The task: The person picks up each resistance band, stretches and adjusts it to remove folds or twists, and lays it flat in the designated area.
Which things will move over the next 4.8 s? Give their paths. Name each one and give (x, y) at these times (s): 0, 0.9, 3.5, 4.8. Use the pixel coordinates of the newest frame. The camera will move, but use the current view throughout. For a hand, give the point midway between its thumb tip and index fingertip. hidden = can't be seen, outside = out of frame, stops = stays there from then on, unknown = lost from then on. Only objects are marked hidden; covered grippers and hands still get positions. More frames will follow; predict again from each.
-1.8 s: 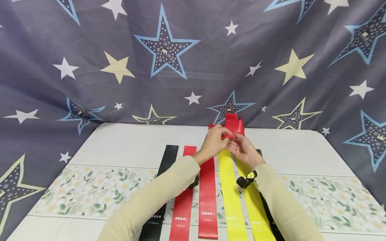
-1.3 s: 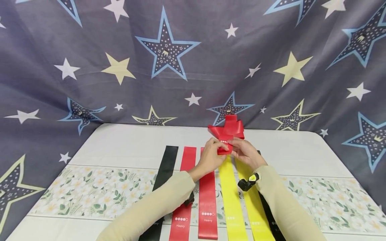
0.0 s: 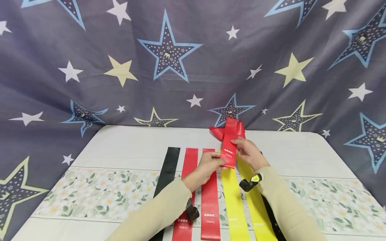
red resistance band: (230, 142) (243, 158) (279, 189) (275, 174)
red resistance band: (240, 131) (240, 131) (240, 131) (220, 132)
left hand: (222, 157) (235, 180) (289, 231) (216, 147)
right hand: (228, 139) (244, 125) (269, 146) (223, 129)

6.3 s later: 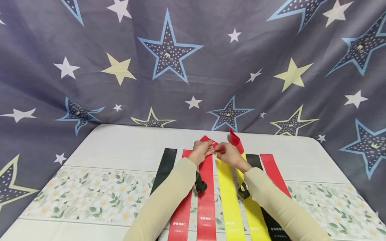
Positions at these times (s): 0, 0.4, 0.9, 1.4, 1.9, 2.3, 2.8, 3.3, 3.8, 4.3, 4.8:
red resistance band: (237, 145) (239, 146) (237, 146) (231, 150) (235, 146) (234, 147) (237, 151) (237, 158) (238, 161) (243, 166) (246, 170)
left hand: (208, 142) (206, 140) (204, 141) (206, 137) (209, 145) (210, 154) (215, 161) (217, 172) (217, 181) (225, 197) (230, 206)
right hand: (213, 153) (214, 151) (217, 155) (211, 154) (224, 146) (223, 148) (227, 151) (238, 150) (245, 144) (249, 141) (251, 137)

